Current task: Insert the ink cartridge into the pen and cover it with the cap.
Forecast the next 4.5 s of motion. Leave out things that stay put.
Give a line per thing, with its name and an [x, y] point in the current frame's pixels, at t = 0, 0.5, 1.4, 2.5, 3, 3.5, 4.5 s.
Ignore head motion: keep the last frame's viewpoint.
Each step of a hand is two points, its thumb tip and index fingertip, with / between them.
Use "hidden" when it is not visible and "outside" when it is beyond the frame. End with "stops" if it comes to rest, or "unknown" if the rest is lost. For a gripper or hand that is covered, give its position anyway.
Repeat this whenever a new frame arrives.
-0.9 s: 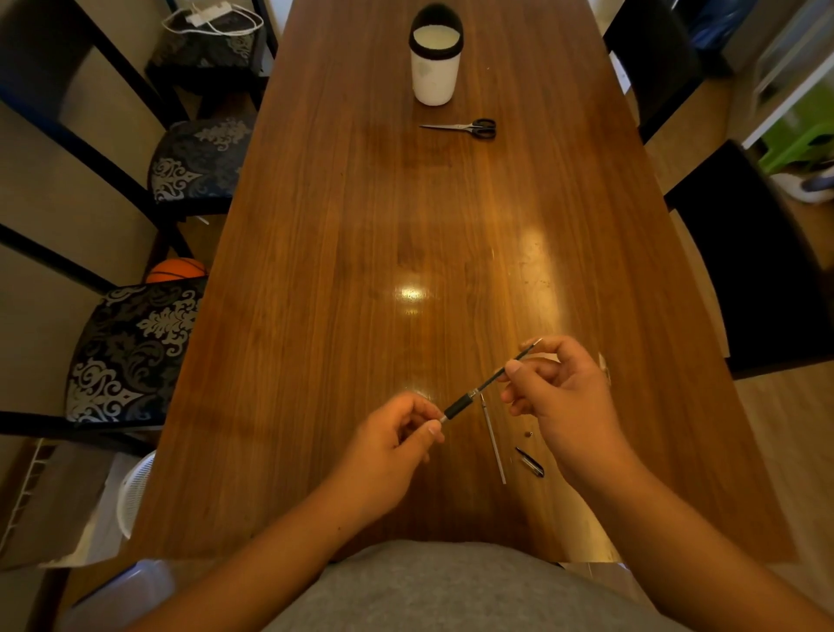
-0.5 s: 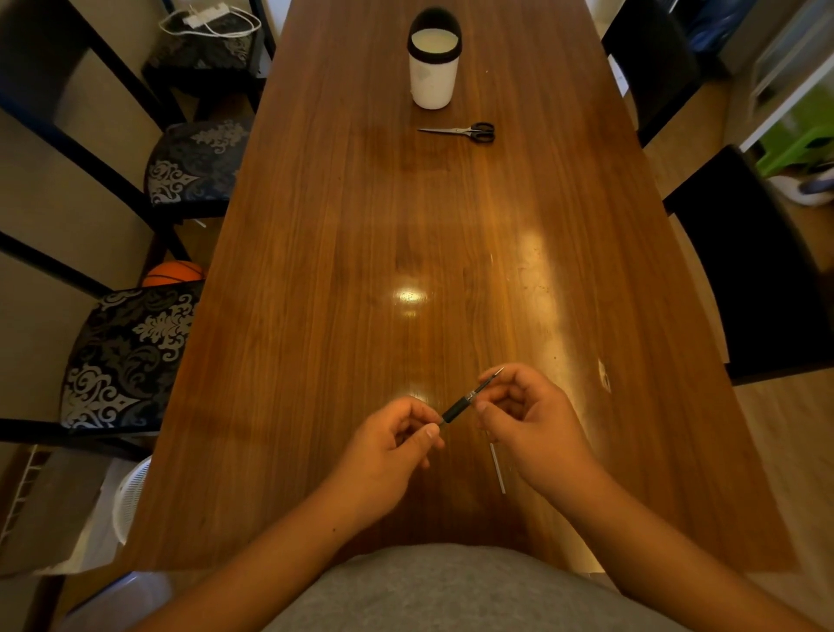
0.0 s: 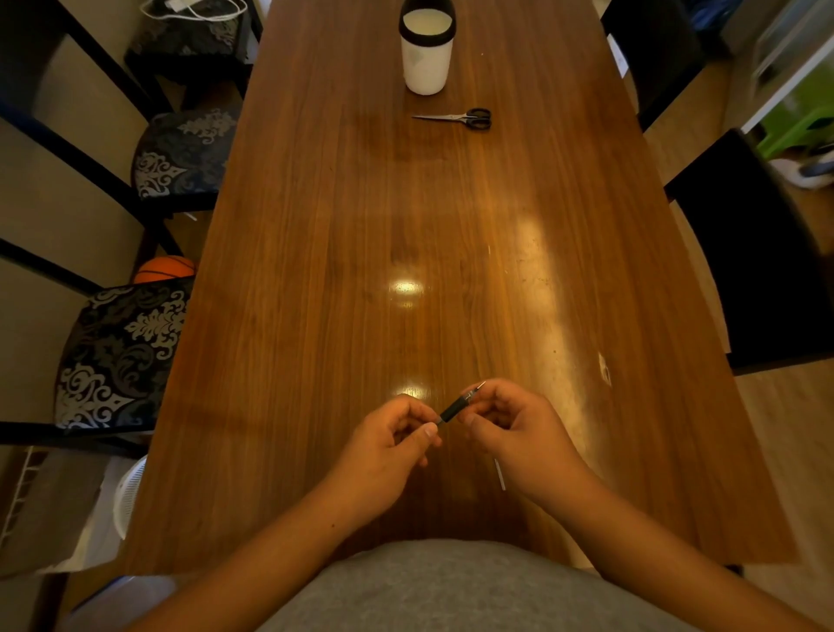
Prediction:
pen barrel with black grip: [440, 418] [431, 431] [449, 442] [451, 432] [452, 435] [452, 442] [448, 441]
left hand: [433, 425]/[442, 421] [425, 441]/[430, 436] [440, 453]/[445, 446] [444, 442]/[450, 436] [437, 440]/[451, 437] [439, 449]/[451, 445] [435, 447]/[450, 446]
right hand: [462, 416]/[457, 407] [538, 435]/[538, 420] [504, 410]/[503, 412] [479, 396]/[486, 408] [491, 401]/[486, 406] [485, 408]/[485, 414] [475, 414]/[471, 413]

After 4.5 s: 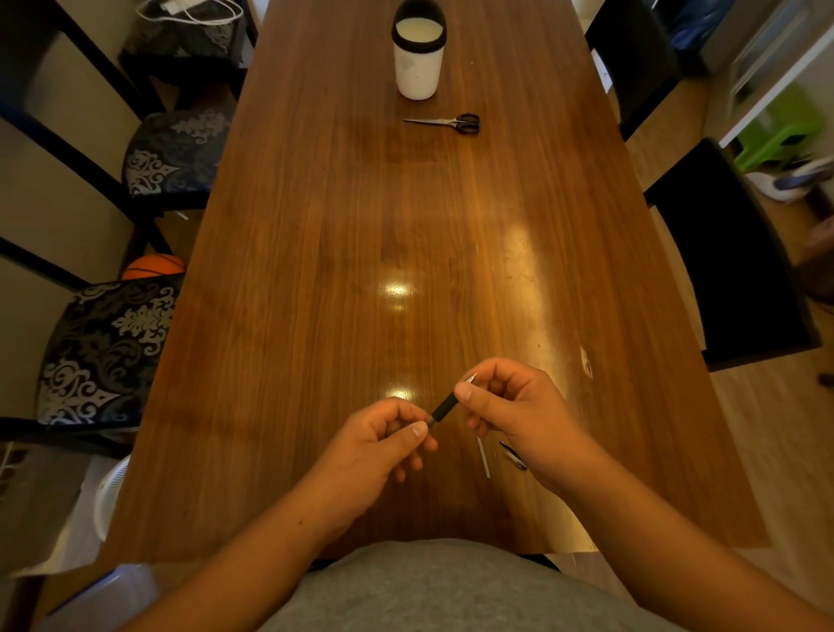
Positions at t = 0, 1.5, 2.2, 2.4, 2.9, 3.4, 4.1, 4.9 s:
pen barrel with black grip: [433, 420] [421, 424] [400, 451] [403, 449] [423, 428] [433, 438] [433, 459] [411, 453]
small silver pen tip cone: [469, 381] [458, 396] [429, 426] [432, 423] [458, 398] hidden hidden hidden
pen cap with black clip: [513, 456] [513, 456] [514, 457] [515, 453] [508, 394] [487, 405] [471, 419] [431, 432]
left hand: [421, 426]/[434, 424] [414, 432]/[421, 432] [393, 460]/[397, 459] [396, 456]/[400, 456] [416, 436]/[424, 433] [423, 447]/[434, 443] [427, 458]/[443, 464] [415, 451]/[405, 458]
right hand: [459, 390]/[455, 391] [497, 388]/[491, 391] [509, 464]/[513, 457] [511, 456]/[514, 457] [506, 393]/[500, 391] [491, 401]/[481, 401] [471, 413]/[463, 417] [531, 482]/[551, 433]

